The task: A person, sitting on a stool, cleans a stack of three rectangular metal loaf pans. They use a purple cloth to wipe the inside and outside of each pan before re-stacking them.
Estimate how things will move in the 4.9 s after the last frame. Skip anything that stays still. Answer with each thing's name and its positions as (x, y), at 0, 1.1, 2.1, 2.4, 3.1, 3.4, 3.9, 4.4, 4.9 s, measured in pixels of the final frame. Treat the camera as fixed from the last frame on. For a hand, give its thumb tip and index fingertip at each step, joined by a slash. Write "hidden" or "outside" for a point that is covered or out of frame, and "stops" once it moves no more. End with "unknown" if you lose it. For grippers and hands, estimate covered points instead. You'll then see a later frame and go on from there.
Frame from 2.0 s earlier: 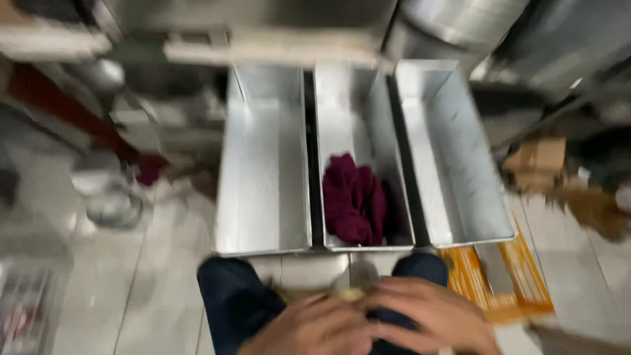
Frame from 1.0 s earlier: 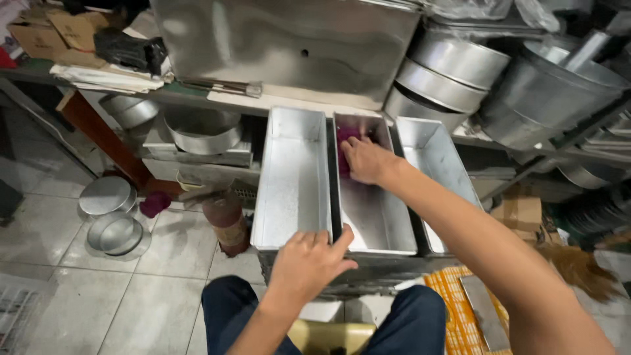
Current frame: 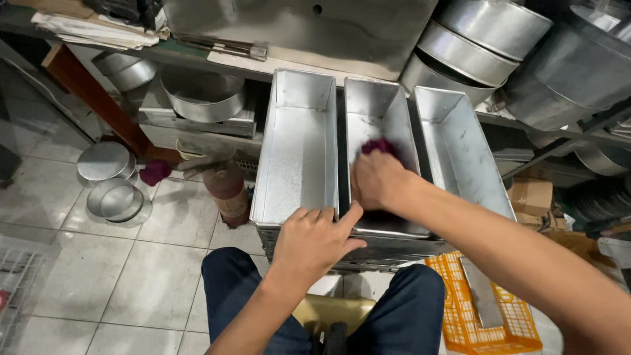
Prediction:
purple cloth: (378, 163) (376, 172) (368, 173) (366, 170) (371, 172) (371, 173) (367, 176) (375, 183) (374, 178)
set of three joined metal loaf pans: (383, 158) (384, 155) (379, 150) (374, 144) (377, 146) (377, 147) (376, 153) (379, 158) (382, 157)
right hand: (357, 184)/(363, 181) (359, 201)/(361, 180) (349, 168)/(353, 171) (343, 149)/(353, 126) (363, 159)/(349, 136) (359, 154)/(347, 135) (365, 191)/(365, 179) (367, 183)/(366, 173) (359, 168)/(348, 145)

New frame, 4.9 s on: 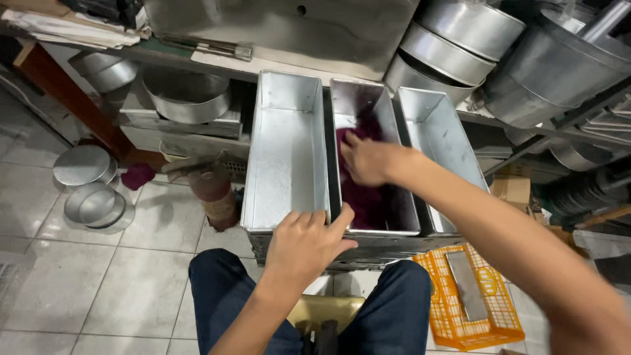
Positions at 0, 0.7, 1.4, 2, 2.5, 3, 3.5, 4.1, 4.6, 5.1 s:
purple cloth: (363, 177) (378, 185) (441, 137) (433, 111) (430, 191) (420, 137) (437, 204) (427, 172) (430, 122) (425, 132)
left hand: (352, 245)/(343, 210) (355, 247)/(340, 176) (353, 245)/(339, 203) (404, 258)/(386, 239) (405, 256)/(389, 240) (405, 255)/(389, 239) (407, 253)/(394, 238) (406, 257)/(388, 240) stops
right hand: (349, 167)/(337, 145) (386, 155)/(374, 162) (519, 89)/(493, 98) (396, 149)/(386, 128) (442, 215)/(414, 209) (394, 148)/(399, 146) (433, 225)/(423, 219) (415, 170)/(393, 158) (412, 136)/(419, 72) (416, 105)/(411, 100)

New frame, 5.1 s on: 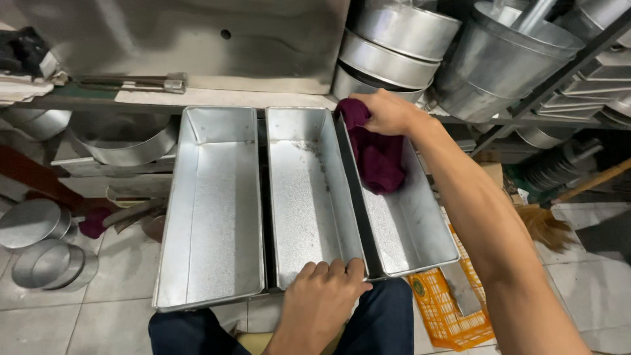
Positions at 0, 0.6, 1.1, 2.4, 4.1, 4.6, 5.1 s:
purple cloth: (375, 148) (370, 126) (375, 120) (411, 217) (442, 166) (446, 177) (395, 142)
set of three joined metal loaf pans: (311, 192) (313, 190) (313, 191) (314, 192) (289, 125) (292, 146) (300, 148)
left hand: (367, 291)/(345, 282) (368, 292)/(347, 277) (368, 295)/(348, 283) (373, 290)/(353, 284) (301, 280)/(282, 269) (139, 204)/(99, 163) (137, 242)/(106, 180)
right hand: (361, 121)/(355, 117) (375, 149)/(368, 94) (374, 115)/(368, 109) (400, 214)/(416, 203) (428, 176)/(459, 152) (433, 192)/(446, 167) (381, 179)/(387, 133)

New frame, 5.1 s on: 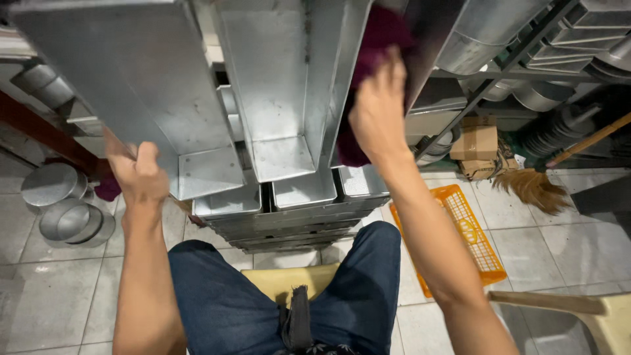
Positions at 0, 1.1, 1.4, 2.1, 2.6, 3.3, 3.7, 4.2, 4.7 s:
purple cloth: (373, 69) (345, 141) (343, 145) (309, 150) (285, 151) (288, 138) (284, 160) (275, 35) (287, 106)
set of three joined metal loaf pans: (286, 74) (285, 82) (291, 86) (296, 75) (291, 84) (297, 76) (291, 83) (296, 75) (284, 68)
left hand: (149, 149)/(120, 95) (160, 141)/(124, 104) (159, 145)/(127, 107) (165, 152)/(129, 99) (160, 153)/(124, 105) (152, 147)/(121, 101) (154, 152)/(128, 103) (153, 151)/(132, 101) (151, 147)/(127, 93)
right hand: (362, 107)/(364, 60) (339, 144)/(340, 133) (340, 140)/(345, 136) (319, 159)/(315, 137) (269, 148)/(282, 156) (277, 127)/(280, 125) (270, 158)/(280, 158) (272, 57)/(278, 30) (285, 127)/(279, 104)

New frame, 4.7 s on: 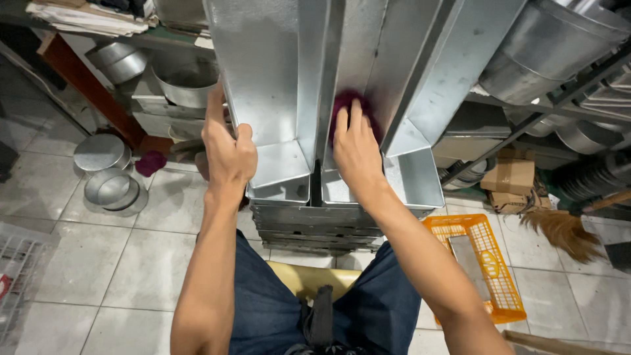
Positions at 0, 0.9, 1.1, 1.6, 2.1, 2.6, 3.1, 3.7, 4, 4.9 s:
purple cloth: (351, 110) (356, 74) (351, 116) (383, 120) (368, 145) (374, 146) (400, 109) (280, 119) (277, 116) (285, 142)
set of three joined metal loaf pans: (373, 74) (375, 62) (383, 63) (386, 114) (380, 115) (386, 117) (379, 115) (352, 123) (360, 125) (362, 127)
left hand: (240, 128)/(231, 77) (246, 118)/(230, 65) (251, 117)/(234, 67) (262, 128)/(256, 94) (258, 134)/(254, 101) (260, 137)/(253, 101) (264, 124)/(265, 105) (242, 77)/(232, 68) (255, 91)/(243, 50) (256, 90)/(242, 65)
right hand: (345, 129)/(345, 107) (357, 107)/(358, 71) (355, 123)/(355, 102) (397, 77)/(388, 45) (354, 134)/(343, 93) (366, 73)/(359, 44) (399, 67)/(400, 52) (295, 137)/(286, 102) (278, 134)/(278, 102) (289, 147)/(280, 125)

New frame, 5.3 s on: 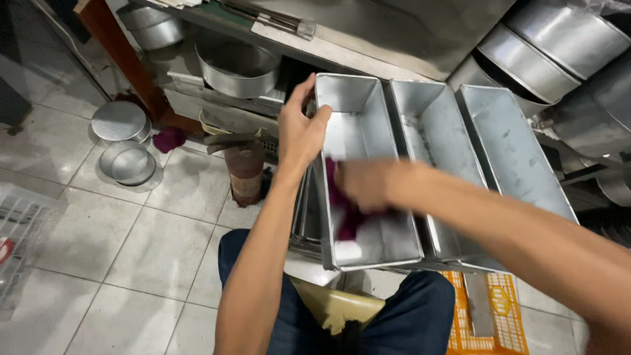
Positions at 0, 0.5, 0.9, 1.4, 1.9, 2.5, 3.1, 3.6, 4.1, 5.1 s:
purple cloth: (350, 199) (346, 233) (341, 161) (351, 237) (343, 126) (387, 201) (389, 206) (362, 126) (394, 190) (343, 104)
set of three joined metal loaf pans: (442, 170) (441, 171) (439, 171) (434, 170) (443, 172) (445, 155) (447, 153) (440, 141) (453, 151) (461, 151)
left hand: (327, 110)/(316, 76) (324, 109)/(314, 78) (327, 111)/(317, 79) (321, 106)/(311, 76) (333, 109)/(318, 75) (333, 113)/(313, 75) (337, 114)/(315, 78) (334, 110)/(311, 75) (346, 118)/(314, 96) (347, 137)/(319, 83)
right hand: (359, 196)/(352, 184) (364, 247)/(371, 239) (331, 168)/(346, 157) (335, 254)/(365, 240) (349, 126)/(345, 121) (371, 212)/(399, 193) (396, 228)/(413, 207) (373, 130)/(367, 108) (397, 248)/(390, 186) (353, 93)/(351, 83)

